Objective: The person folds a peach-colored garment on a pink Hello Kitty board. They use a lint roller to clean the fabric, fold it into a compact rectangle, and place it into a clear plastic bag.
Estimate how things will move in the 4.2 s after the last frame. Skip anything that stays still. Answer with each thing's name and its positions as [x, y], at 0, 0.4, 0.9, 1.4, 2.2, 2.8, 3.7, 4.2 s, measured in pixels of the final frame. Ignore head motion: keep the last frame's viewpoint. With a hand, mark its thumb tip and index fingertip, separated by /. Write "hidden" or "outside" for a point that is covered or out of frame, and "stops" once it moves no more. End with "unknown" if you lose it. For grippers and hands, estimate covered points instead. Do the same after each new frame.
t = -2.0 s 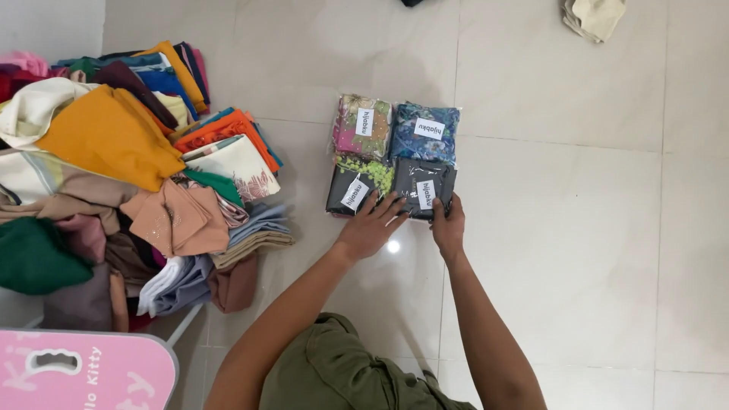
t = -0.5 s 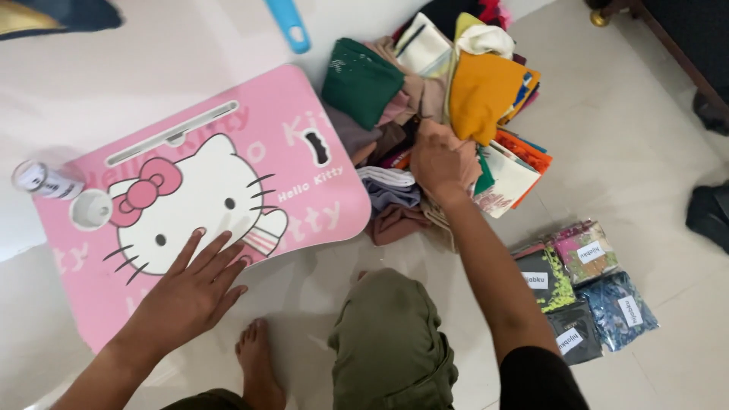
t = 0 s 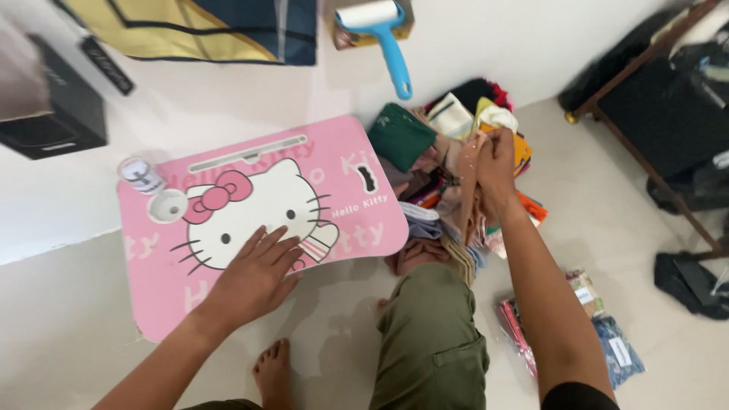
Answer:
peach embroidered garment: [470, 182] [329, 214] [258, 222] [281, 222] [271, 232] [269, 239] [258, 203] [273, 237]
left hand: [301, 276]/[300, 253] [327, 264]/[287, 193] [190, 181]/[204, 175] [286, 211]/[256, 167] [235, 186]/[242, 180] [230, 202]/[238, 197] [63, 189]/[81, 191] [220, 185]/[227, 186]
right hand: [490, 142]/[488, 136] [298, 164]/[296, 151] [248, 196]/[255, 188] [283, 148]/[291, 155] [267, 181]/[266, 157] [267, 191]/[268, 179] [372, 125]/[358, 117] [266, 191]/[258, 174]

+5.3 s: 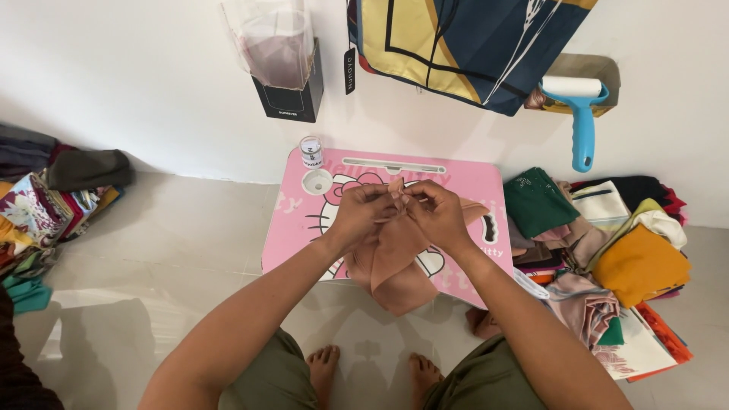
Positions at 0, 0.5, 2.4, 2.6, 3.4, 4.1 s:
peach embroidered garment: [394, 251] [396, 253] [389, 220] [381, 255] [390, 244] [394, 246]
left hand: [399, 196]/[398, 193] [398, 197]/[397, 193] [30, 168]/[30, 176] [92, 133]/[85, 121] [390, 200]/[398, 191] [396, 206]/[403, 192]

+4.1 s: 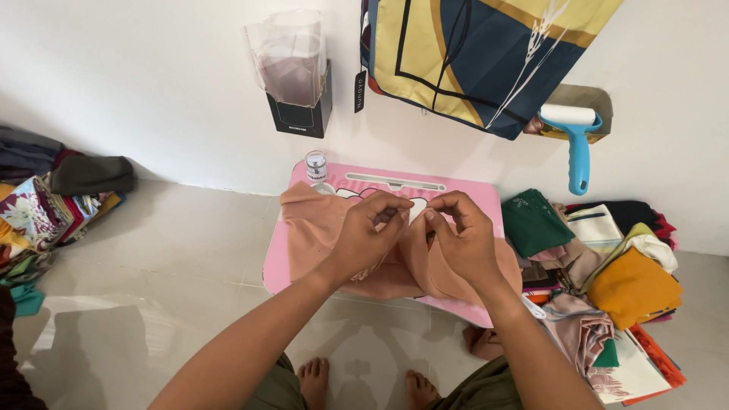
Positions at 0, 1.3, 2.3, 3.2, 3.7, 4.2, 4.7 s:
left hand: [405, 215]/[412, 201] [409, 225]/[415, 214] [410, 222]/[416, 212] [414, 227]/[419, 204] [407, 221]/[412, 204] stops
right hand: [428, 211]/[429, 206] [421, 225]/[423, 217] [418, 224]/[418, 218] [416, 215]/[415, 214] [413, 211]/[416, 203] [418, 210]/[422, 203] [417, 218]/[418, 213]

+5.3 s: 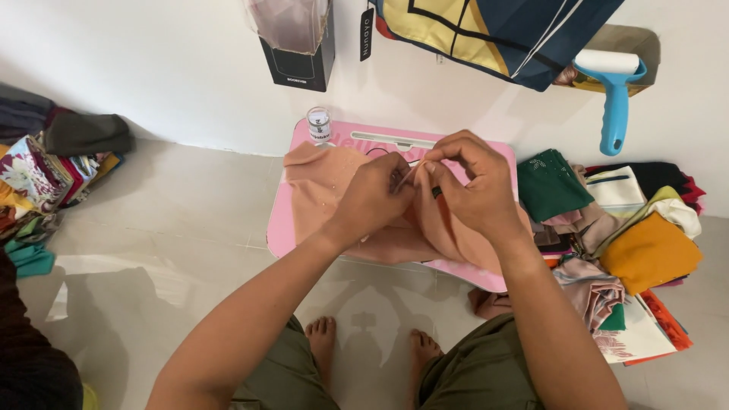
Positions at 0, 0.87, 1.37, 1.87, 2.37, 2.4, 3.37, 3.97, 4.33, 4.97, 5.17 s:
peach embroidered garment: [404, 222] [402, 191] [499, 215] [448, 219] [439, 222] [438, 222] [441, 223] [438, 218] [428, 223] [436, 221] [436, 218]
left hand: [411, 191]/[408, 179] [343, 151]/[349, 167] [335, 208]/[342, 196] [271, 175]/[286, 168] [270, 149]/[277, 152] [271, 150]/[280, 154] [283, 164]/[297, 169] [268, 169]/[262, 171] [250, 159]/[231, 151] [259, 162]/[252, 162] [251, 163]/[248, 157]
right hand: [426, 163]/[427, 159] [516, 37]/[520, 48] unknown

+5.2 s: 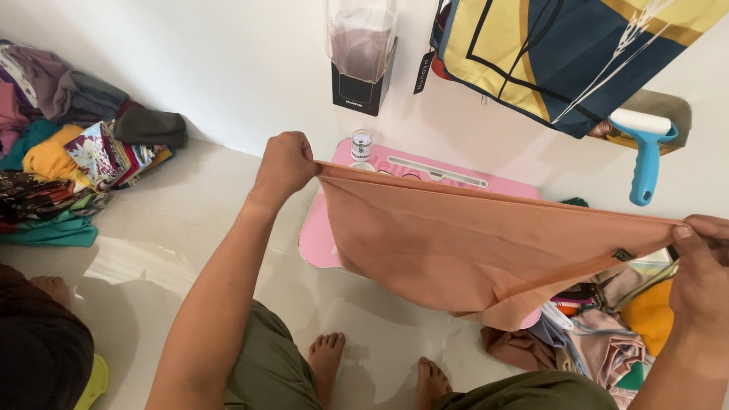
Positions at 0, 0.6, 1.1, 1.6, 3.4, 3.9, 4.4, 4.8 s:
peach embroidered garment: [467, 243] [471, 209] [464, 199] [484, 247] [444, 239] [475, 212] [474, 249] [416, 275]
left hand: [306, 170]/[305, 164] [257, 105]/[272, 98] [225, 56]/[223, 41] [226, 102]/[220, 103] [251, 72]/[242, 57] [233, 21]/[216, 25] [166, 87]/[155, 69] [308, 176]/[315, 162]
right hand: [676, 226]/[690, 222] outside outside outside outside outside outside [547, 249]/[547, 245]

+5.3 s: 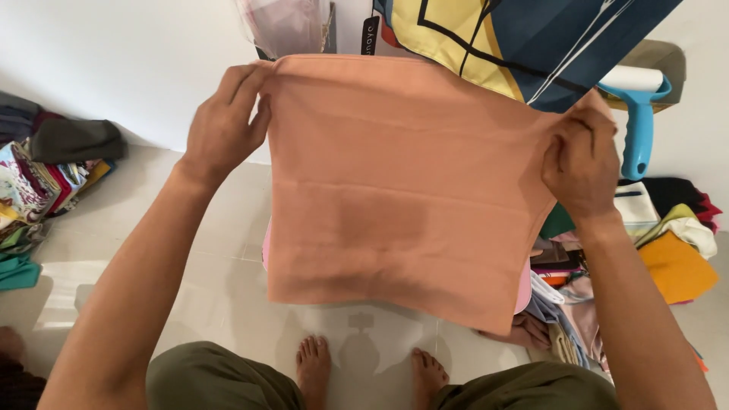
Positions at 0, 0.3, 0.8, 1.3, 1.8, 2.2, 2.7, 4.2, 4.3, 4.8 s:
peach embroidered garment: [404, 191] [405, 215] [401, 231] [397, 243] [397, 250] [396, 248] [396, 249] [398, 229] [399, 227] [414, 219]
left hand: [257, 94]/[271, 64] [255, 140]/[266, 123] [256, 177]/[279, 166] [274, 273]/[283, 267] [279, 294]/[282, 290] [284, 299]/[283, 286] [280, 283]/[281, 281] [304, 196]/[294, 200] [300, 195]/[291, 193] [227, 169]/[226, 171]
right hand: [569, 133]/[562, 132] [555, 180]/[558, 168] [554, 213]/[553, 207] [493, 307]/[498, 286] [501, 314]/[501, 311] [491, 319]/[496, 316] [493, 310]/[493, 307] [504, 229]/[506, 226] [509, 228]/[509, 227] [595, 227]/[596, 218]

